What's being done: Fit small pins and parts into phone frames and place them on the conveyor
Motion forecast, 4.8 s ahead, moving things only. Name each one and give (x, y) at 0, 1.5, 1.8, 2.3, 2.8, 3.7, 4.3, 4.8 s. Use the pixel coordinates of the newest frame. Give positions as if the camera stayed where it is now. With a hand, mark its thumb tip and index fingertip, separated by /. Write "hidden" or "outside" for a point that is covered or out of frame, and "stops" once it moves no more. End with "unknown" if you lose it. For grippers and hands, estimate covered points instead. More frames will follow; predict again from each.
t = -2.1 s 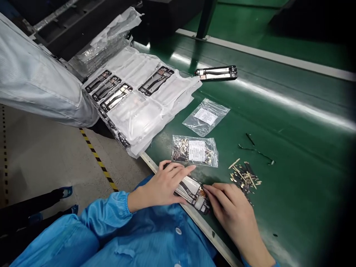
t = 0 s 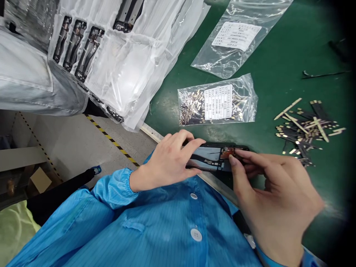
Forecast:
black phone frame: (214, 156) (232, 174) (228, 173) (222, 174) (228, 181) (227, 177) (224, 175) (245, 189)
left hand: (207, 171)/(201, 142) (209, 175)/(210, 176) (218, 180)/(203, 170) (212, 178)/(210, 170) (213, 181)/(216, 179) (203, 175)/(215, 177) (209, 177)/(216, 176) (204, 183)/(229, 184)
right hand: (235, 159)/(235, 151) (224, 181)/(230, 186) (236, 172)/(247, 171) (229, 171)/(233, 170) (241, 182)/(238, 188) (237, 184)/(232, 185) (232, 188)/(229, 185) unknown

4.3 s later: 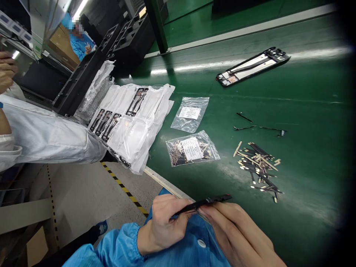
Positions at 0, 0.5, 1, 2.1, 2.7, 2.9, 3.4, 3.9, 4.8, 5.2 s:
black phone frame: (199, 204) (211, 213) (208, 207) (200, 199) (198, 195) (197, 194) (193, 190) (194, 178) (193, 193) (196, 195)
black phone frame: (253, 67) (253, 67) (253, 67) (253, 67) (253, 67) (253, 67) (253, 67) (253, 67) (253, 67) (329, 64)
small black flex strip: hidden hidden hidden (188, 212) (188, 203) (188, 203) (209, 192) (207, 189) hidden hidden
left hand: (192, 208)/(195, 206) (190, 214)/(200, 210) (190, 209)/(198, 205) (203, 206)/(196, 200) (204, 203)/(196, 196) (199, 201)/(195, 196) (199, 197)/(192, 172) (199, 189)/(205, 195) (183, 202)/(194, 184) (183, 203)/(197, 189)

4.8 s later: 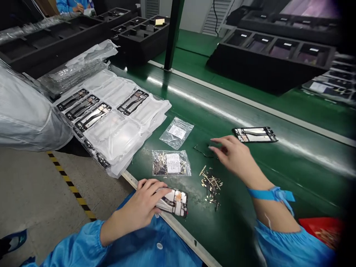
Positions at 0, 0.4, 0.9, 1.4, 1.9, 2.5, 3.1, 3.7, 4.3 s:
black phone frame: (169, 200) (171, 203) (175, 204) (164, 189) (155, 181) stops
black phone frame: (255, 134) (260, 136) (275, 139) (244, 183) (207, 234) stops
small black flex strip: hidden hidden hidden hidden (220, 203) (213, 207) (215, 212) (227, 215) (226, 209)
left hand: (157, 208)/(172, 193) (158, 208)/(173, 198) (165, 211)/(177, 198) (152, 191)/(166, 186) (199, 209)/(204, 203) (213, 197)/(206, 203) (213, 201)/(209, 208) (221, 219)/(223, 208) (237, 217)/(225, 208)
right hand: (217, 145)/(214, 140) (267, 144)/(257, 128) (265, 151)/(273, 136) unknown

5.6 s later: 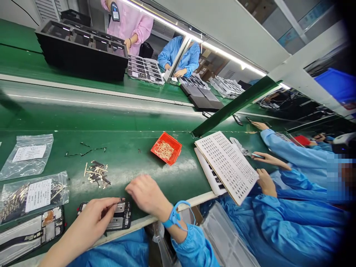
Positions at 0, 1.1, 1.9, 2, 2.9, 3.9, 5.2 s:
black phone frame: (108, 215) (100, 225) (97, 219) (99, 219) (96, 217) (90, 220) (80, 217)
small black flex strip: (122, 200) (140, 182) (114, 205) (115, 205) (114, 206) hidden hidden
left hand: (119, 207)/(124, 203) (123, 218)/(120, 216) (100, 235)/(94, 203) (99, 235)/(95, 203) (95, 233)/(97, 204) (92, 238)/(94, 196) (86, 213)/(90, 217)
right hand: (132, 186)/(131, 186) (139, 187)/(139, 187) (117, 204)/(118, 208) (117, 205)/(118, 207) (116, 208)/(117, 209) (111, 204)/(115, 201) (116, 208)/(109, 213)

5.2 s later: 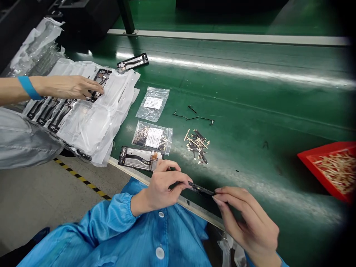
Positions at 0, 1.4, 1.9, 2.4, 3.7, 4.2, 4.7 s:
black phone frame: (140, 159) (142, 159) (165, 183) (193, 192) stops
black phone frame: (197, 188) (254, 96) (317, 89) stops
small black flex strip: hidden hidden (203, 141) (190, 153) (199, 161) (208, 184) (209, 190)
left hand: (187, 180)/(188, 185) (154, 169)/(150, 149) (161, 194)/(164, 174) (189, 156)/(187, 148) (199, 165)/(199, 157) (207, 191)/(205, 204) (223, 201)/(211, 177)
right hand: (218, 198)/(213, 200) (288, 96)/(264, 111) (205, 139)/(206, 141) (193, 155)/(193, 161) outside (216, 192)/(208, 185) (284, 197)/(281, 186)

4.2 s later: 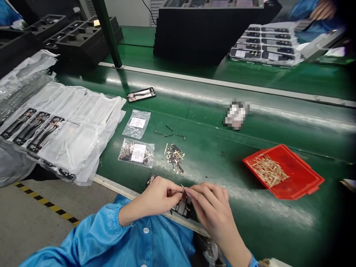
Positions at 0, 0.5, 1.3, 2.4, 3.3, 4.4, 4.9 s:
black phone frame: (177, 202) (177, 202) (170, 195) (169, 195) (170, 198) (171, 201) (173, 195)
small black flex strip: (183, 189) (184, 195) (181, 197) (180, 191) (179, 188) hidden hidden
left hand: (183, 195)/(182, 207) (192, 200)/(186, 184) (177, 203)/(175, 192) (168, 205)/(172, 180) (168, 209)/(169, 184) (164, 210)/(164, 199) unknown
right hand: (190, 195)/(183, 190) (232, 192)/(227, 184) (184, 199)/(184, 202) (184, 194)/(184, 189) (183, 193)/(184, 195) (183, 197)/(180, 191) (192, 189)/(187, 186)

